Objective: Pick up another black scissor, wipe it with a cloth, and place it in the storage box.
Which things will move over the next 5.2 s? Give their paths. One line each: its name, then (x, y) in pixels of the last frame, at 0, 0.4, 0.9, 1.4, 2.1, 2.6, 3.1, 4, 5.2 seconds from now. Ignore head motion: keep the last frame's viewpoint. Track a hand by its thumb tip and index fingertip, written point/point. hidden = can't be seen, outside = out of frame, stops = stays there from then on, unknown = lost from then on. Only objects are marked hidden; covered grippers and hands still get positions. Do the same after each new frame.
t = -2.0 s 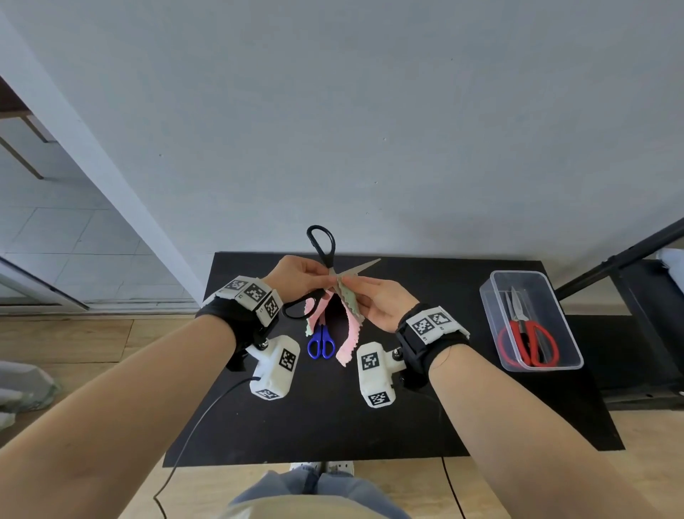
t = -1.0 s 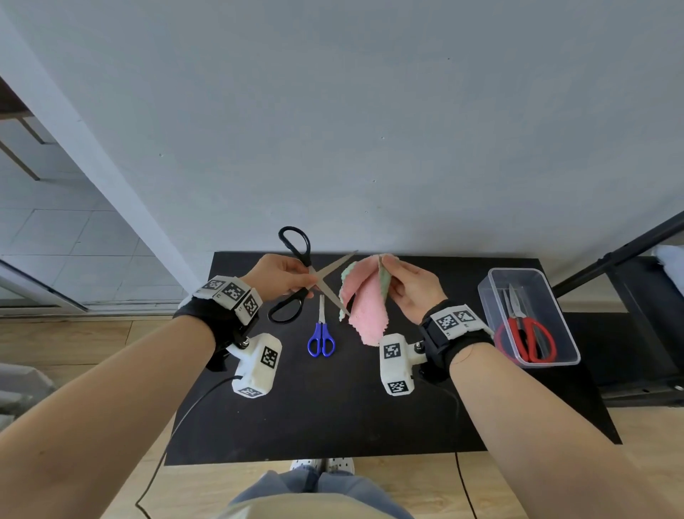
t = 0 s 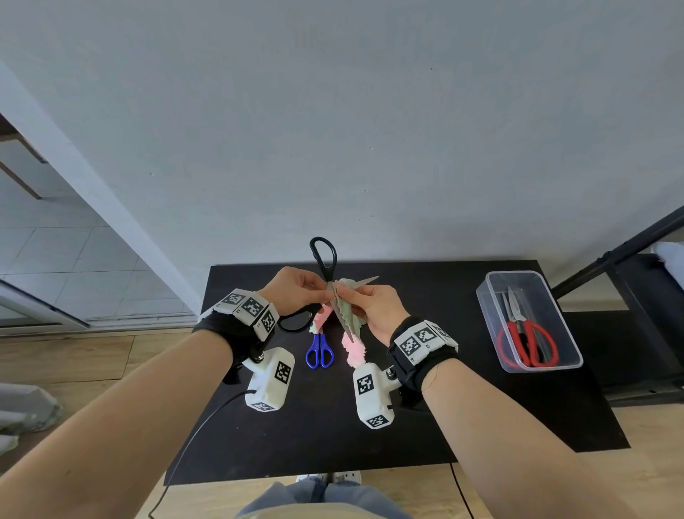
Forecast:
black-handled scissors: (328, 287) (318, 293) (304, 275) (307, 277) (327, 292) (334, 292) (331, 294) (334, 288) (327, 276)
green and pink cloth: (348, 319) (357, 317) (364, 314) (363, 312) (347, 311) (337, 324) (351, 313) (340, 323) (350, 309)
left hand: (333, 293)/(329, 294) (321, 298)/(317, 301) (306, 280)/(308, 283) (312, 286)/(313, 283) (326, 289)/(323, 282) (335, 289)/(333, 291) (332, 292)/(323, 299) (333, 285)/(327, 293) (315, 268)/(316, 265)
right hand: (338, 289)/(335, 293) (356, 281)/(353, 284) (379, 277)/(376, 278) (381, 275)/(378, 274) (358, 272)/(351, 270) (336, 280)/(329, 279) (361, 266)/(357, 269) (335, 276)/(327, 277) (368, 260)/(362, 263)

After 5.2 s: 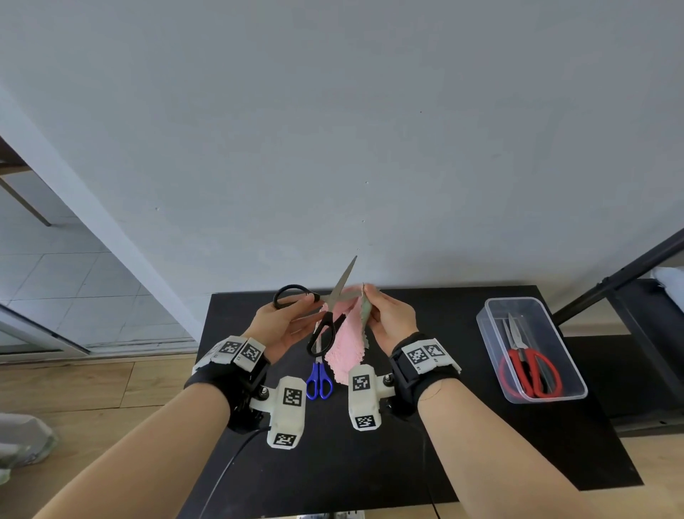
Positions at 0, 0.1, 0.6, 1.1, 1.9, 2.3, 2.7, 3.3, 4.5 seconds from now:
black-handled scissors: (325, 306) (324, 305) (306, 337) (302, 332) (297, 333) (302, 336) (304, 328) (301, 330) (282, 300)
green and pink cloth: (348, 339) (348, 339) (366, 325) (342, 350) (349, 355) (347, 348) (339, 353) (345, 355) (344, 359)
left hand: (313, 299)/(314, 295) (311, 297)/(313, 294) (309, 319)/(305, 322) (317, 317)/(313, 318) (298, 317)/(295, 320) (309, 321)/(306, 325) (311, 311)/(308, 312) (307, 313)/(305, 317) (271, 297)/(270, 292)
right hand: (365, 290)/(359, 293) (366, 290)/(361, 293) (354, 286)/(356, 287) (324, 341)/(326, 335) (356, 338)/(354, 338) (330, 322)/(328, 317) (321, 334)/(320, 330) (333, 338)/(336, 337) (346, 334)/(350, 329)

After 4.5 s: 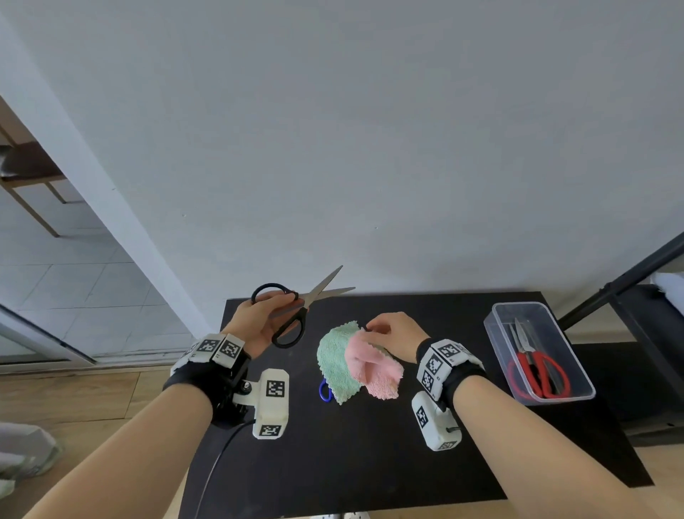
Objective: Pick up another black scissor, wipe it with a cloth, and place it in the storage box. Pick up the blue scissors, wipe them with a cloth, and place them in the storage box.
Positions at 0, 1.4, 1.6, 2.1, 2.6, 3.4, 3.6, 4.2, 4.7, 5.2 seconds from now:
black-handled scissors: (302, 301) (377, 326) (382, 333) (399, 349) (458, 366) (551, 356) (541, 352) (533, 350) (535, 352) (537, 355)
left hand: (292, 298)/(291, 293) (360, 324)/(376, 323) (368, 335)/(384, 334) (390, 357)/(401, 345) (430, 365)/(439, 361) (495, 358)/(495, 359) (489, 357)/(490, 360) (484, 357)/(483, 360) (444, 347)/(447, 351) (312, 381)/(323, 388)
right hand: (362, 335)/(364, 330) (380, 342)/(376, 334) (386, 348)/(384, 339) (384, 363)/(390, 349) (452, 382)/(454, 368) (555, 370)/(548, 361) (545, 359)/(538, 352) (533, 349)/(534, 348) (508, 333)/(503, 327) (396, 384)/(393, 391)

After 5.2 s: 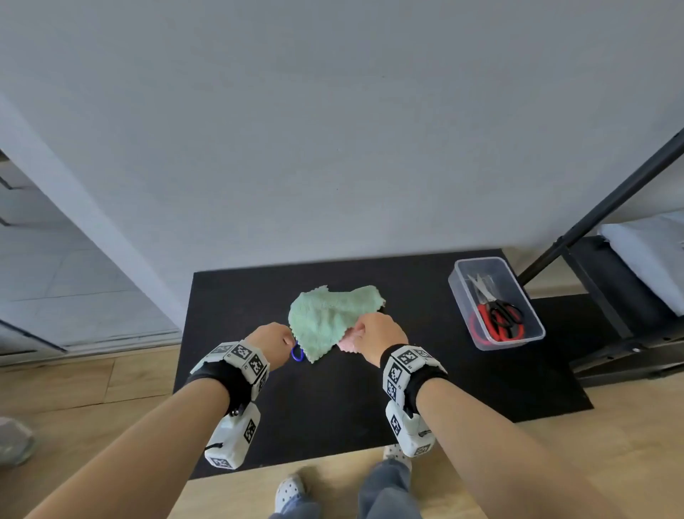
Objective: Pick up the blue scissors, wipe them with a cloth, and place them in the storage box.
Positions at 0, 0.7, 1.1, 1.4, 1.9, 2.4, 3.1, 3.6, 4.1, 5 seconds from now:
small blue-handled scissors: (297, 352) (295, 351) (288, 348) (278, 344) (258, 336) (285, 306) (300, 269) (298, 275) (304, 291) (330, 301)
left hand: (282, 341)/(293, 348) (264, 363)/(275, 361) (277, 353)/(284, 361) (269, 360)/(275, 361) (241, 356)/(250, 353) (258, 316)/(262, 315) (274, 264)/(274, 267) (299, 270)/(301, 272) (307, 283)/(306, 285) (335, 299)/(331, 303)
right hand: (362, 338)/(360, 345) (293, 361)/(298, 357) (279, 363)/(287, 363) (271, 370)/(278, 363) (264, 351)/(265, 350) (295, 326)/(293, 325) (314, 295)/(312, 289) (308, 297)/(308, 294) (365, 291)/(361, 292) (373, 299)/(378, 301)

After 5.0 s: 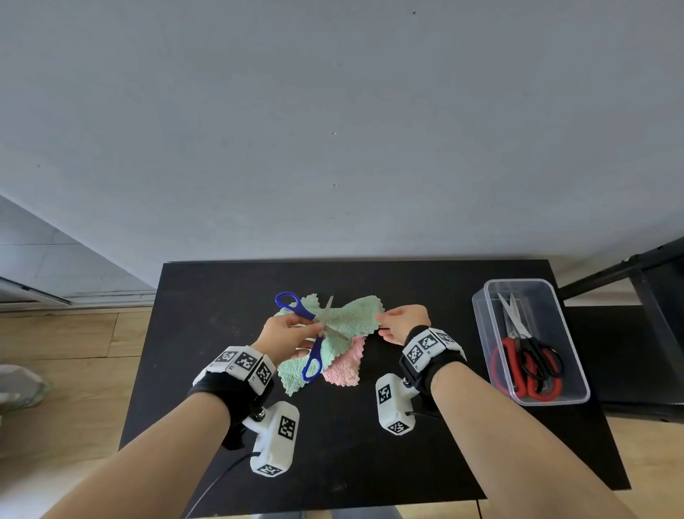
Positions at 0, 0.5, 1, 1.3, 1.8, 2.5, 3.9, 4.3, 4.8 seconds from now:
green and pink cloth: (335, 338) (325, 343) (300, 335) (298, 337) (292, 349) (298, 342) (295, 344) (310, 340) (295, 347)
small blue-handled scissors: (316, 325) (309, 312) (291, 302) (286, 302) (280, 300) (270, 292) (272, 291) (262, 288) (279, 307)
left hand: (322, 325)/(318, 326) (316, 307)/(311, 307) (299, 298)/(295, 298) (294, 300)/(292, 299) (289, 299)/(285, 299) (272, 287)/(269, 288) (276, 287)/(275, 288) (269, 290)/(269, 289) (283, 318)/(283, 320)
right hand: (374, 318)/(380, 320) (357, 307)/(358, 296) (326, 301)/(317, 286) (315, 297)/(308, 290) (285, 304)/(289, 297) (309, 302)/(310, 300) (293, 301)/(295, 297) (333, 286)/(333, 283) (290, 305)/(291, 301)

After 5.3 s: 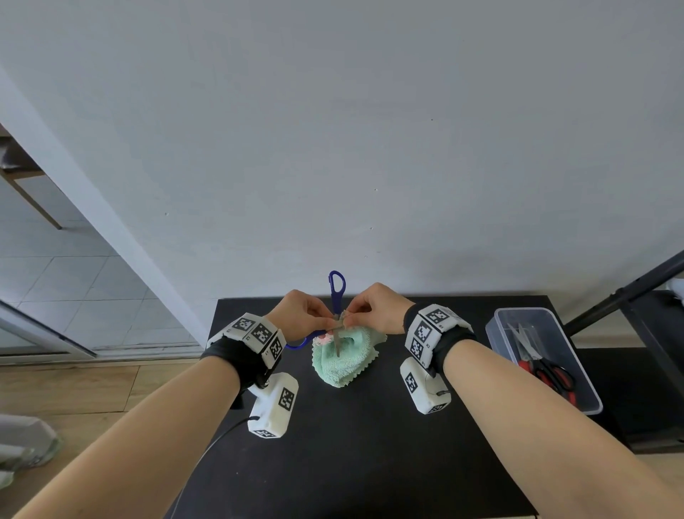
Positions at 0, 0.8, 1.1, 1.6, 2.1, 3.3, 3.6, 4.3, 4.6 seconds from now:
green and pink cloth: (345, 354) (344, 353) (342, 354) (344, 356) (350, 351) (358, 347) (360, 345) (349, 354) (344, 358)
small blue-handled scissors: (336, 319) (333, 309) (333, 310) (333, 314) (325, 315) (324, 300) (337, 305) (338, 319) (338, 311)
left hand: (336, 325)/(334, 327) (335, 315)/(334, 316) (335, 315)/(334, 318) (332, 322)/(330, 323) (324, 319)/(323, 324) (320, 307)/(326, 301) (324, 313)/(322, 309) (334, 319)/(326, 305) (331, 303)/(322, 290)
right hand: (343, 322)/(343, 321) (338, 305)/(338, 306) (333, 315)/(337, 314) (342, 319)/(343, 318) (362, 314)/(364, 315) (375, 304)/(375, 305) (380, 293)/(379, 292) (343, 304)/(346, 309) (340, 309)/(339, 305)

